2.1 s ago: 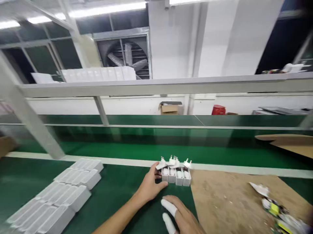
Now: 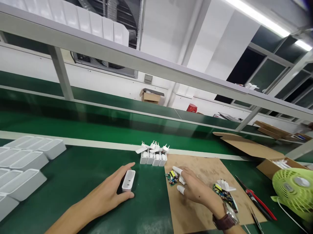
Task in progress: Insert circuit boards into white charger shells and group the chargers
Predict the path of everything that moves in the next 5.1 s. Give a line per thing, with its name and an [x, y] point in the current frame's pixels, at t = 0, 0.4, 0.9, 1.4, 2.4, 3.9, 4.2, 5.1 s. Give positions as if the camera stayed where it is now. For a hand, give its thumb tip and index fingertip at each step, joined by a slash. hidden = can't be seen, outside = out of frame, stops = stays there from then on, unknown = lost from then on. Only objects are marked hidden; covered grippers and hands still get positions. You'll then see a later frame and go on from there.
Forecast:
white charger shell: [129, 181] [130, 184] [132, 181] [133, 182] [135, 182] [135, 182] [134, 182] [141, 184]
circuit board with plug cap: [173, 177] [149, 176] [144, 179] [144, 179] [145, 178] hidden hidden hidden
left hand: [130, 189]/[133, 164] [129, 200]/[134, 164] [130, 187]/[134, 161] [129, 189]/[137, 162] [133, 188]/[138, 162] [132, 184]/[135, 162] [132, 181]/[135, 161] [140, 191]/[139, 165]
right hand: [183, 186]/[174, 168] [157, 180]/[153, 165] [151, 187]/[151, 170] [150, 189]/[149, 168] [159, 187]/[148, 171] [144, 188]/[139, 179] [145, 188]/[137, 179] [148, 178]/[139, 180]

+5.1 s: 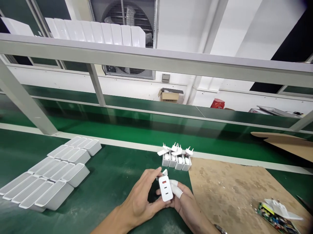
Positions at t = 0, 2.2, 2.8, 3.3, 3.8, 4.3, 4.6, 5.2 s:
white charger shell: [165, 188] [160, 159] stops
circuit board with plug cap: hidden [290, 210] [244, 181] [175, 191] [175, 191] [175, 191] [173, 193] [165, 191]
circuit board with plug cap: hidden [270, 205] [227, 190] [224, 190] [222, 190] [225, 192] stops
right hand: [172, 183]/[162, 183] [312, 225]/[305, 201] [250, 180]/[243, 168] [208, 187]/[202, 173] [224, 194]/[218, 185] [220, 196]/[217, 180] [177, 205]/[177, 187] [177, 197]/[168, 177]

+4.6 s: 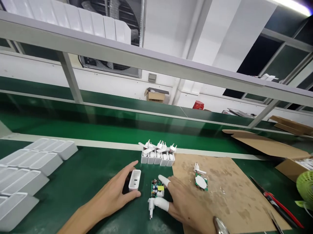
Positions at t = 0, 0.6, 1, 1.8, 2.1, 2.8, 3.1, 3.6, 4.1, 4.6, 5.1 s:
white charger shell: [134, 180] [134, 181] [132, 186] [137, 184] [137, 185] [139, 185] [138, 186] [139, 185] [141, 187] [145, 184] [144, 182]
circuit board with plug cap: [157, 189] [150, 188] [155, 175] [147, 183] [147, 184] [147, 183] [147, 182] [147, 183] [146, 185] hidden hidden
left hand: [136, 188]/[136, 162] [128, 197]/[135, 162] [136, 205]/[136, 161] [134, 188]/[146, 166] [134, 189]/[146, 167] [137, 189]/[147, 171] [138, 189]/[146, 171] [139, 189]/[147, 170] [140, 191]/[149, 173] [142, 182]/[146, 172] [145, 193]/[139, 161]
right hand: [161, 199]/[161, 182] [161, 192]/[153, 175] [164, 181]/[159, 164] [158, 191]/[153, 174] [158, 192]/[152, 173] [158, 192]/[153, 172] [158, 191]/[153, 172] [158, 192]/[152, 172] [155, 195]/[149, 176] [157, 185]/[151, 178] [154, 190]/[147, 181]

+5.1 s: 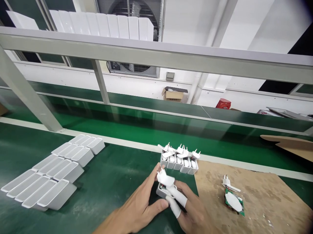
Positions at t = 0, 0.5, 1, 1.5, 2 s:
white charger shell: [165, 189] [167, 189] [167, 189] [169, 188] [167, 196]
left hand: [166, 202]/[159, 164] [161, 189]/[165, 176] [162, 189]/[164, 175] [167, 204]/[157, 161] [170, 204]/[164, 173]
right hand: [176, 200]/[168, 188] [174, 199]/[170, 182] [176, 201]/[167, 187] [180, 201]/[168, 192] [176, 191]/[166, 188]

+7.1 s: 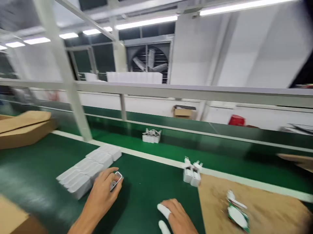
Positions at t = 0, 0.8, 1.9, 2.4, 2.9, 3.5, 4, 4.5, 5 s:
white charger shell: [116, 180] [165, 185] [162, 185] [160, 193] [166, 188] [167, 190] [168, 191] [168, 193] [169, 189]
circuit board with plug cap: [238, 216] [226, 203] [179, 188] [185, 182] [176, 190] [175, 193] [175, 189] [175, 189] hidden
left hand: [120, 179]/[120, 183] [167, 194]/[170, 182] [160, 197]/[165, 168] [161, 215]/[167, 178] [165, 194]/[174, 176] [167, 194]/[176, 177] [169, 195]/[177, 178] [169, 199]/[178, 181] [169, 188]/[166, 168]
right hand: [168, 223]/[159, 211] [227, 202]/[223, 198] [188, 198]/[184, 181] [192, 194]/[192, 176] [183, 204]/[181, 182] [183, 210]/[179, 184] [183, 204]/[180, 180] [179, 204]/[179, 181] [175, 202]/[170, 187]

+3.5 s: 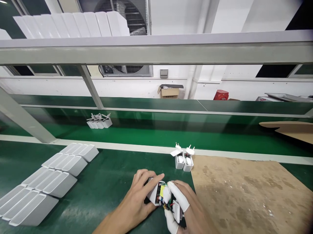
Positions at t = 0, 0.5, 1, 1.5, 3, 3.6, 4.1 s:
white charger shell: [155, 193] [156, 194] [157, 195] [157, 193] [160, 187] [160, 195] [161, 187]
left hand: [156, 194]/[165, 176] [158, 196]/[166, 176] [159, 201]/[167, 179] [156, 193]/[152, 165] [154, 190]/[157, 177] [162, 204]/[155, 172] [160, 199]/[155, 172]
right hand: [177, 211]/[169, 184] [176, 208]/[169, 182] [170, 209]/[168, 183] [166, 206]/[157, 191] [168, 198]/[158, 187] [170, 188]/[161, 190] [168, 190]/[165, 183]

